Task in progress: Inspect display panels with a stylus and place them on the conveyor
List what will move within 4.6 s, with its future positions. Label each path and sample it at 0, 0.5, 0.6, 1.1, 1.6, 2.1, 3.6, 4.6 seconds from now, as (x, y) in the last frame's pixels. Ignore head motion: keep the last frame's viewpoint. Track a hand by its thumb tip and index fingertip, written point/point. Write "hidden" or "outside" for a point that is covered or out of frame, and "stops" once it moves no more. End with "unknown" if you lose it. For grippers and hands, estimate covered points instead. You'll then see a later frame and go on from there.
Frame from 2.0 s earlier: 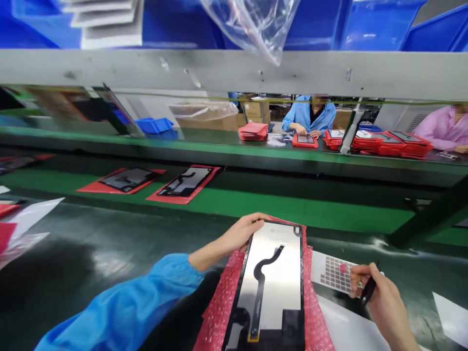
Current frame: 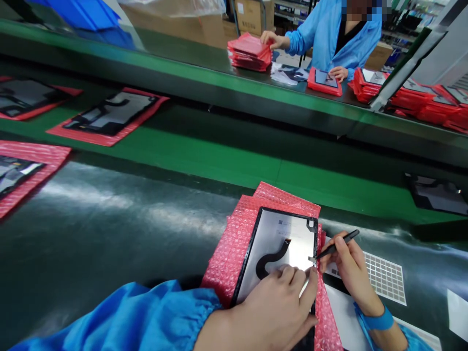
black tweezer-like stylus: (337, 245) (336, 245) (336, 246) (352, 244) (439, 340) outside (282, 226) (282, 224)
left hand: (316, 319)/(316, 273) (311, 322)/(313, 275) (311, 323)/(313, 274) (309, 320)/(311, 268) (304, 303)/(309, 262) (307, 302)/(311, 263) (268, 296)/(288, 272) (269, 309)/(275, 277)
right hand: (338, 236)/(332, 247) (334, 238)/(330, 249) (334, 238)/(329, 249) (354, 239)/(347, 248) (434, 332)/(423, 331) (426, 347)/outside (271, 218)/(276, 227) (270, 218)/(276, 226)

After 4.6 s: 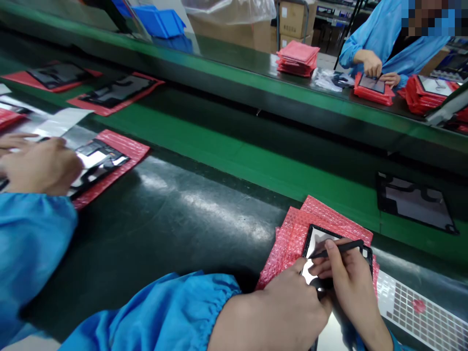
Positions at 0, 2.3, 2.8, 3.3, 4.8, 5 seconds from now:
display panel with black flex cable: (415, 203) (362, 185) (362, 186) (354, 175) (312, 292) (312, 292)
black tweezer-like stylus: (336, 250) hidden hidden (442, 323) (436, 315) (404, 288)
left hand: (318, 341)/(322, 304) (349, 162)/(345, 157) (348, 166)/(339, 166) (333, 172)/(325, 157) (320, 346)/(335, 318) outside/(350, 306)

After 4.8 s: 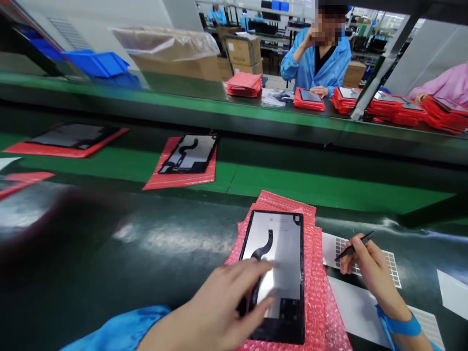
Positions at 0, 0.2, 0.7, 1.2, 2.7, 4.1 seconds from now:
black tweezer-like stylus: (355, 247) (328, 234) (318, 232) (318, 233) (437, 307) (431, 327)
left hand: (264, 293)/(274, 268) (301, 305)/(300, 266) (307, 307)/(302, 263) (306, 310)/(301, 264) (297, 297)/(298, 256) (290, 315)/(302, 278)
right hand: (353, 237)/(348, 247) (327, 225)/(324, 234) (315, 224)/(313, 236) (314, 225)/(313, 237) (433, 299)/(422, 299) (428, 312)/(421, 325)

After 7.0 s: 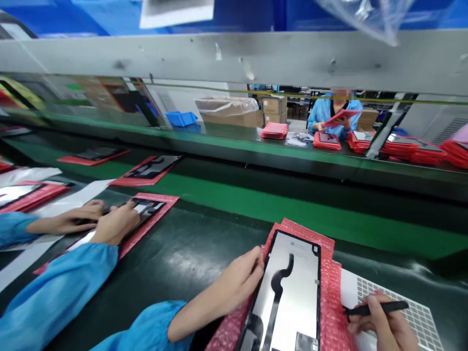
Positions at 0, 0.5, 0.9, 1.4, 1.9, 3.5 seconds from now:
display panel with black flex cable: (287, 297) (327, 216) (335, 204) (206, 204) stops
pink bubble-wrap bag: (284, 300) (319, 226) (332, 212) (196, 215) stops
stack of pink bubble-wrap bags: (285, 304) (285, 304) (285, 304) (298, 319) (288, 321) (277, 335)
left hand: (264, 263)/(263, 269) (314, 200)/(305, 188) (328, 203)/(322, 196) (318, 278)/(300, 254) (291, 291)/(277, 269) (244, 309)/(249, 298)

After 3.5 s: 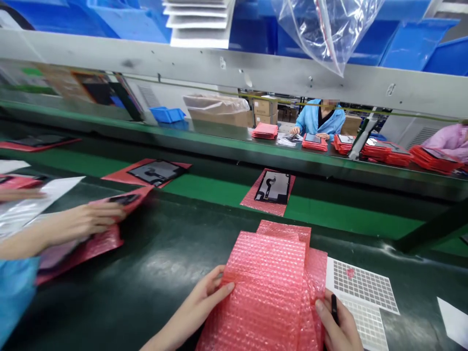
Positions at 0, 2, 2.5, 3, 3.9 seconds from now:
black tweezer-like stylus: (334, 309) hidden (298, 278) (310, 279) (297, 287)
stack of pink bubble-wrap bags: (267, 297) (235, 319) (246, 323) (245, 336) (252, 313)
pink bubble-wrap bag: hidden hidden (246, 307) (233, 330) (239, 315)
left hand: (238, 281)/(241, 275) (218, 294)/(229, 273) (199, 276)/(227, 267) (217, 295)/(226, 272) (204, 271)/(228, 269)

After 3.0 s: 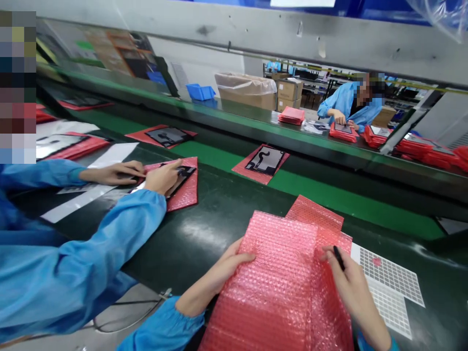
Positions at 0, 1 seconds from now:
black tweezer-like stylus: (339, 259) (327, 264)
stack of pink bubble-wrap bags: (278, 292) (282, 277)
pink bubble-wrap bag: (271, 285) (275, 275)
left hand: (259, 255)/(261, 239) (248, 234)/(264, 237)
right hand: (331, 252)/(328, 251) (320, 257)/(322, 256)

